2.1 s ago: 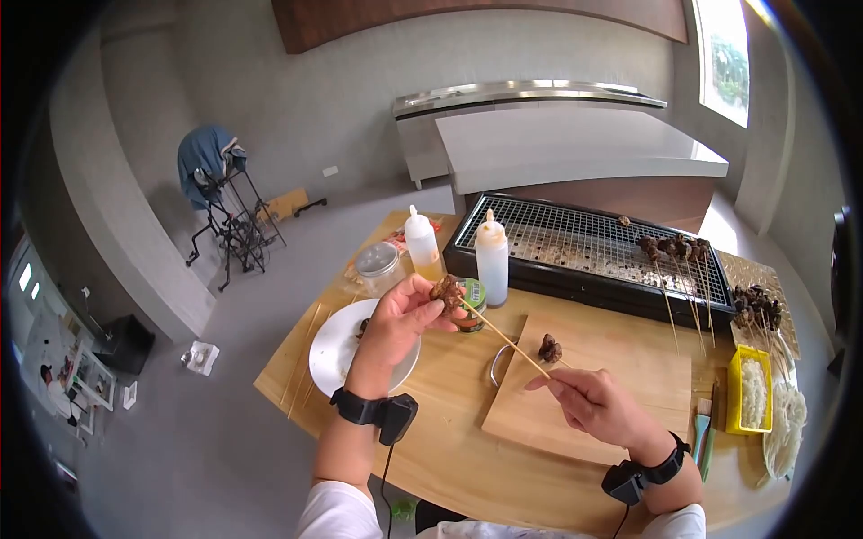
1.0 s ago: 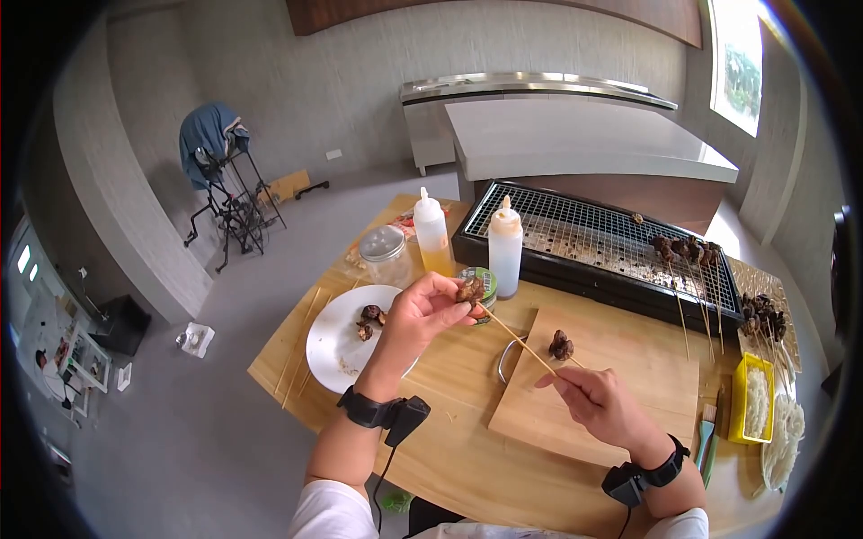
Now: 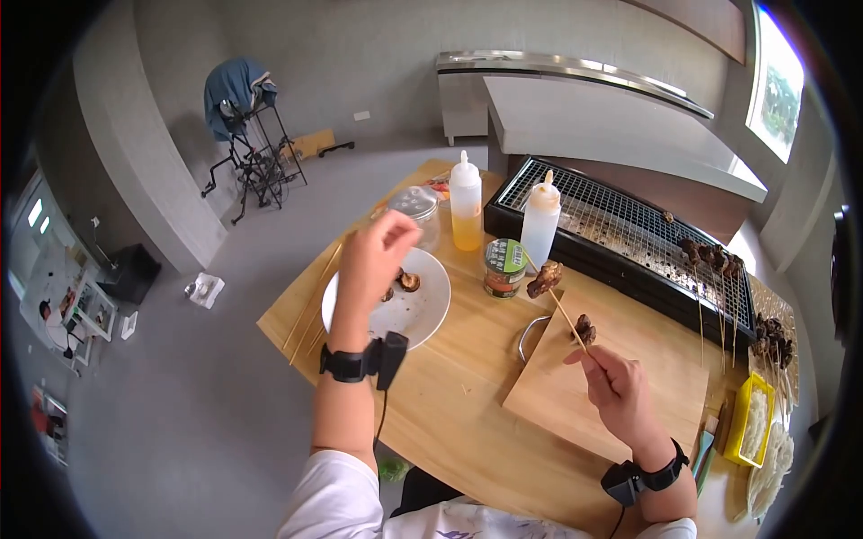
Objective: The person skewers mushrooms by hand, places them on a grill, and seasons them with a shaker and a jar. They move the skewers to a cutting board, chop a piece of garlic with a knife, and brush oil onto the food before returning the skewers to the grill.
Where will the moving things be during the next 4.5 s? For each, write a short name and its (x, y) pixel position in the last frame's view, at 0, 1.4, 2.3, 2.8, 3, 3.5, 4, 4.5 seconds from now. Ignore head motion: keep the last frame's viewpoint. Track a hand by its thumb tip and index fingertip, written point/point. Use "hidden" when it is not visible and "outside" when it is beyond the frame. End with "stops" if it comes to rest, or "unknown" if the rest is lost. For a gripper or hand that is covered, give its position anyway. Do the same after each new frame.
bamboo mushroom skewer: (562, 311) (553, 325) (558, 322) (557, 320) (557, 320) (556, 318) (611, 304) (635, 353)
brown mushroom: (545, 280) (530, 293) (538, 288) (537, 287) (538, 288) (537, 286) (591, 280) (619, 329)
brown mushroom: hidden (497, 242) (503, 261) (522, 279) (522, 280) (521, 277) (580, 272) (613, 320)
left hand: (419, 239)/(416, 237) (480, 235)/(488, 228) (483, 251)/(493, 243) (509, 283)/(507, 271) (510, 283)/(509, 270) (411, 254)/(412, 247) (403, 301)/(401, 288) (373, 287)/(392, 259)
right hand: (587, 361)/(577, 366) (589, 385)/(575, 383) (591, 377)/(577, 378) (590, 373)/(577, 374) (588, 374)/(576, 373) (585, 367)/(572, 372) (642, 355)/(633, 356) (651, 383)/(654, 382)

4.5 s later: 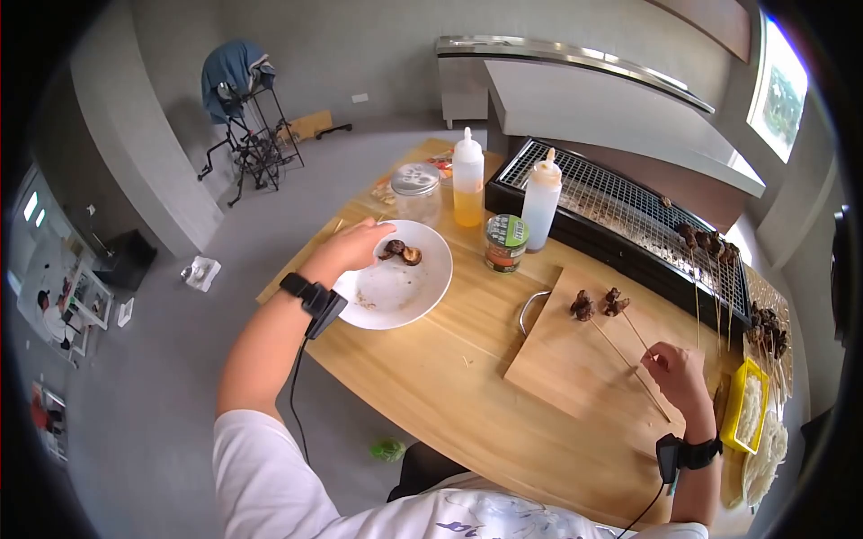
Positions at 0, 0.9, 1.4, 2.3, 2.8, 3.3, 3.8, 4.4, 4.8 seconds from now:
bamboo mushroom skewer: (634, 330) (633, 335) (643, 328) (567, 332) (567, 327) (568, 325) (569, 319) (638, 302) (633, 323)
brown mushroom: (618, 306) (618, 308) (617, 301) (532, 306) (534, 304) (535, 302) (541, 295) (612, 281) (607, 302)
brown mushroom: (612, 296) (612, 298) (603, 292) (512, 294) (517, 293) (520, 291) (527, 288) (601, 274) (596, 295)
brown mushroom: (384, 253) (384, 253) (381, 262) (498, 266) (503, 272) (517, 278) (521, 278) (594, 266) hidden
left hand: (374, 261)/(394, 233) (378, 270)/(385, 256) (368, 266)/(371, 266) (484, 275)/(485, 262) (489, 280)/(489, 266) (502, 291)/(500, 279) (504, 292)/(505, 276) (488, 264)/(490, 249) (408, 236)/(413, 230)
right hand: (650, 360)/(652, 360) (649, 377)/(655, 369) (667, 360)/(665, 363) (613, 376)/(605, 374) (611, 369)/(607, 371) (612, 366)/(605, 365) (614, 361)/(602, 359) (674, 342)/(666, 343) (659, 347)/(655, 351)

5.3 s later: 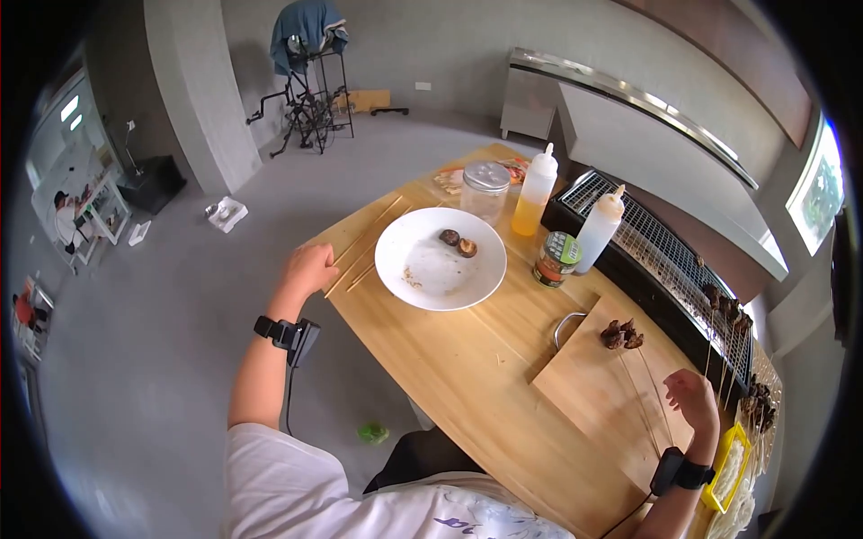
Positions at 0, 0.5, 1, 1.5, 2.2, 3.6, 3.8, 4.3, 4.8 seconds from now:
bamboo mushroom skewer: (364, 232) (382, 195) (675, 349) (593, 333) (634, 319) (641, 315) (648, 313) (642, 315) (638, 313)
dark mushroom cap: (449, 237) (449, 237) (449, 237) (453, 240) (596, 251) (594, 254) (594, 256) (600, 263) (600, 265)
left hand: (331, 268)/(327, 265) (343, 268)/(341, 267) (528, 363)/(534, 347) (446, 238)/(457, 233) (599, 265)/(599, 249) (592, 271)/(599, 246) (592, 269)/(601, 246) (592, 272)/(611, 252) (592, 274)/(613, 255)
right hand: (670, 386)/(668, 388) (641, 411)/(631, 398) (642, 356)/(605, 346) (593, 381)/(573, 395) (635, 376)/(614, 364) (641, 376)/(627, 361) (647, 375)/(635, 359) (643, 374)/(632, 361) (637, 379)/(637, 360)

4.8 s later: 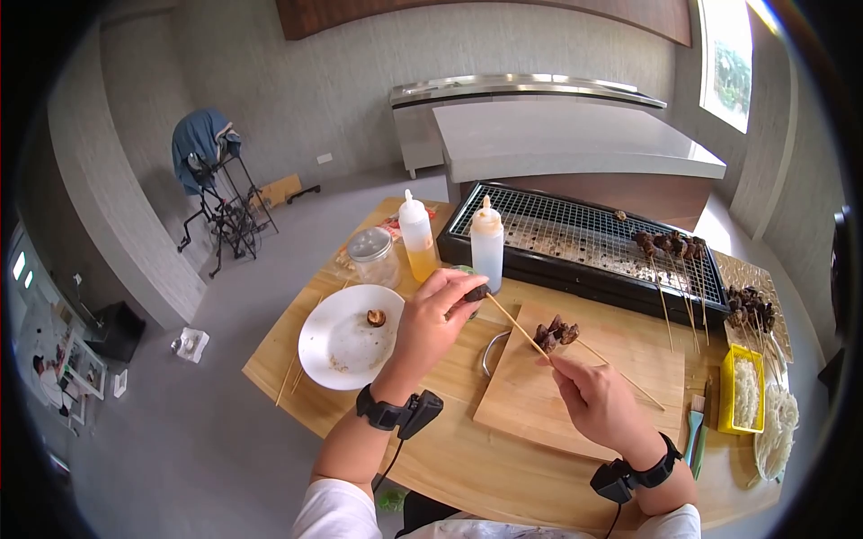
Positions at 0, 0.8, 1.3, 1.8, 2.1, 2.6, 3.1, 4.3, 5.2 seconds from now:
bamboo mushroom skewer: (520, 329) (524, 325) (515, 329) (519, 329) (523, 329) (532, 330) (503, 361) (514, 348) (493, 354)
dark mushroom cap: (476, 292) (479, 287) (475, 284) (482, 285) (490, 287) (493, 291) (460, 328) (478, 315) (474, 323)
brown mushroom with pale underside: (376, 318) (376, 318) (376, 318) (376, 318) (376, 318) (376, 318) (377, 322) (450, 289) (452, 307)
left hand: (475, 303)/(484, 278) (475, 302)/(472, 280) (472, 298)/(468, 281) (475, 300)/(473, 281) (483, 303)/(480, 283) (398, 279)/(397, 267) (367, 328)/(378, 313) (442, 301)/(459, 273) (452, 322)/(457, 291)
right hand: (562, 383)/(555, 366) (562, 374)/(545, 368) (558, 377)/(542, 372) (557, 377)/(540, 371) (557, 377)/(539, 368) (556, 368)/(537, 366) (538, 394)/(520, 391) (551, 388)/(533, 384) (529, 397)/(519, 387)

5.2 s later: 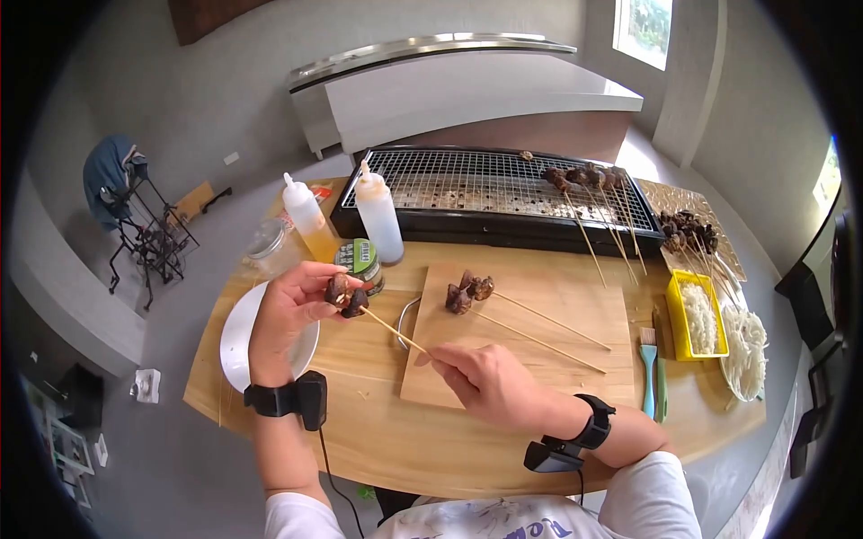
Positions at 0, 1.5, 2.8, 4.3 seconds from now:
bamboo mushroom skewer: (537, 314) (537, 314) (514, 302) (490, 250)
bamboo mushroom skewer: (526, 336) (526, 336) (504, 310) (476, 252)
bamboo mushroom skewer: (394, 330) (530, 273) (519, 287) (503, 243)
dark mushroom cap: (355, 303) (486, 245) (487, 254) (491, 197)
brown mushroom with pale underside: (338, 288) (472, 234) (486, 239) (490, 185)
left hand: (340, 305)/(342, 270) (345, 289)/(354, 258) (351, 296)/(359, 269) (366, 238)/(335, 206)
right hand: (444, 369)/(431, 360) (563, 303)/(555, 306) (531, 324)/(534, 332) (505, 287)/(487, 294)

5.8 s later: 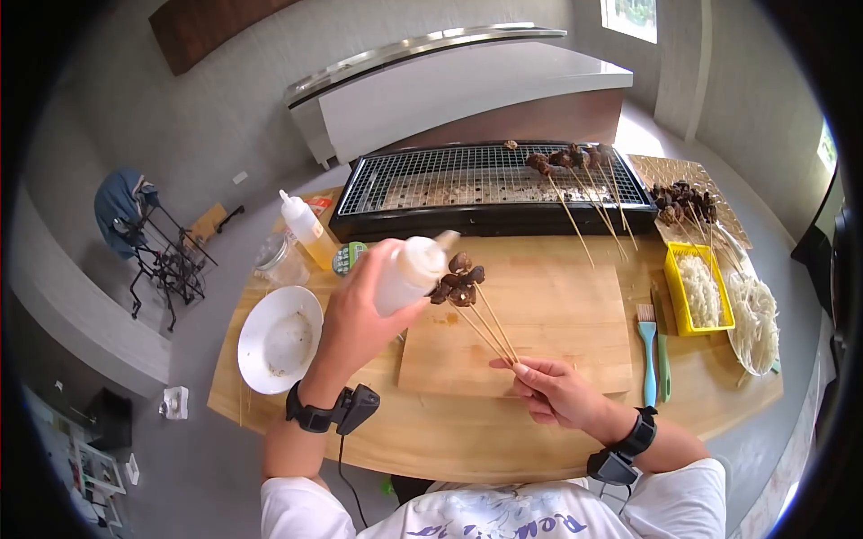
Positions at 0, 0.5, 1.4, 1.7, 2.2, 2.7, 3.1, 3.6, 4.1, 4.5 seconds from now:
bamboo mushroom skewer: (485, 323) (477, 354) (480, 337) (513, 288) (496, 323) (487, 330) (476, 336) (482, 332) (489, 320) (504, 316)
bamboo mushroom skewer: (477, 331) (464, 355) (467, 340) (498, 295) (488, 324) (478, 330) (465, 336) (473, 326) (477, 324) (496, 319)
bamboo mushroom skewer: (494, 318) (487, 345) (492, 327) (521, 281) (502, 319) (493, 327) (483, 329) (496, 327) (498, 317) (508, 311)
dark mushroom cap: (473, 275) (462, 306) (474, 289) (498, 237) (483, 255) (467, 272) (455, 286) (472, 282) (475, 268) hidden
brown mushroom with pale underside: (461, 264) (453, 292) (458, 278) (476, 228) (461, 247) (446, 266) (434, 280) (456, 274) (456, 260) hidden
white squeeze bottle with stained cap: (409, 275) (356, 245) (375, 226) (361, 207) (383, 229) stops
squeeze bottle of yellow oil: (307, 230) (307, 230) (307, 230) (307, 230) (307, 230) (307, 230) (309, 231) (279, 221) (384, 317) (412, 323)
left hand: (422, 303)/(399, 246) (383, 256)/(352, 205) (390, 220)/(365, 196) (388, 213)/(356, 175) (394, 220)/(367, 195) (304, 204)/(260, 186) (319, 211)/(289, 202) (309, 214)/(270, 197) (405, 338)/(379, 304) (421, 341)/(410, 296)
right hand: (521, 364)/(495, 365) (513, 385)/(487, 389) (519, 383)/(497, 379) (555, 347)/(548, 339) (544, 358)/(536, 342) (535, 368)/(529, 357) (520, 380)/(504, 377) (521, 371)/(500, 372) (520, 374)/(507, 364) (549, 353)/(540, 336)

